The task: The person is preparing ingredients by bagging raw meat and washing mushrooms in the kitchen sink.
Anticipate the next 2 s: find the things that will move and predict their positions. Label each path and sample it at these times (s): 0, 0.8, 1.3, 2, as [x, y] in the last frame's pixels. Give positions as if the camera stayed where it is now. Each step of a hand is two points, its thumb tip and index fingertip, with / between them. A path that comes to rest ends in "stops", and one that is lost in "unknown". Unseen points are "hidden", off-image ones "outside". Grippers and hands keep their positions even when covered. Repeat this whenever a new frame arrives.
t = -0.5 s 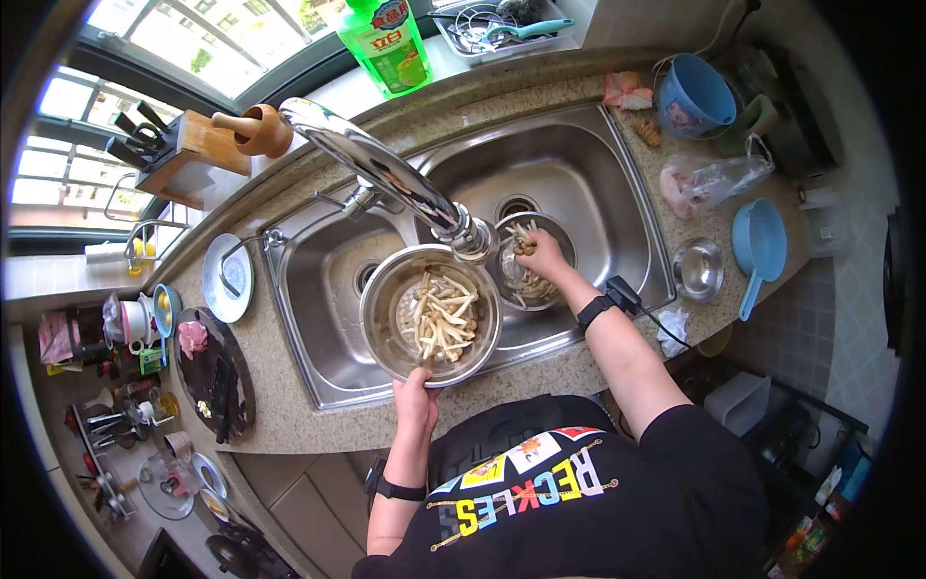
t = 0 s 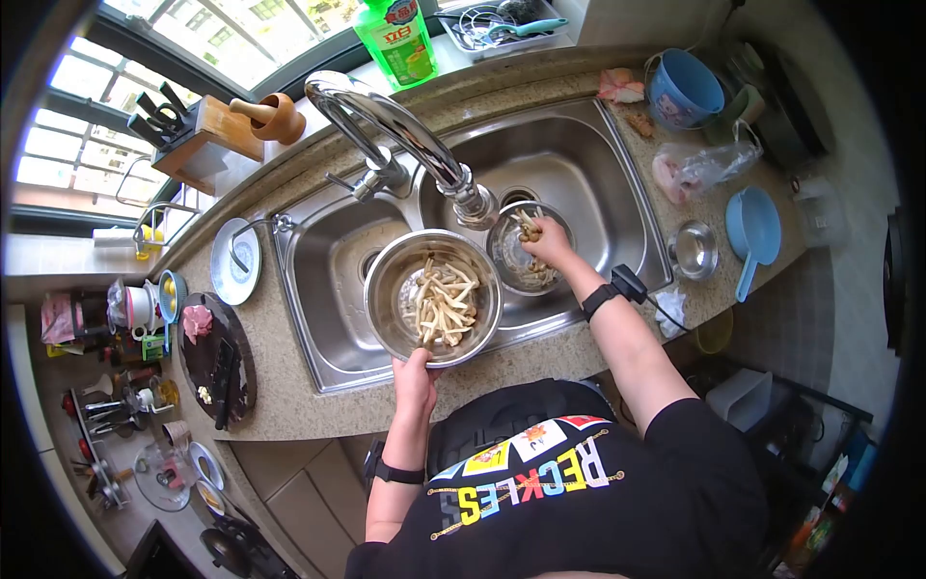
large steel bowl: [431, 298] [472, 305] [431, 301] [431, 275]
handful of white mushrooms: [527, 227] [470, 315] hidden hidden
left hand: [428, 352]/[420, 330] [458, 351]/[445, 320] [423, 352]/[415, 330] [421, 323]/[413, 304]
right hand: [522, 241]/[526, 225] [480, 326]/[466, 300] [547, 228]/[544, 222] [500, 211]/[519, 206]

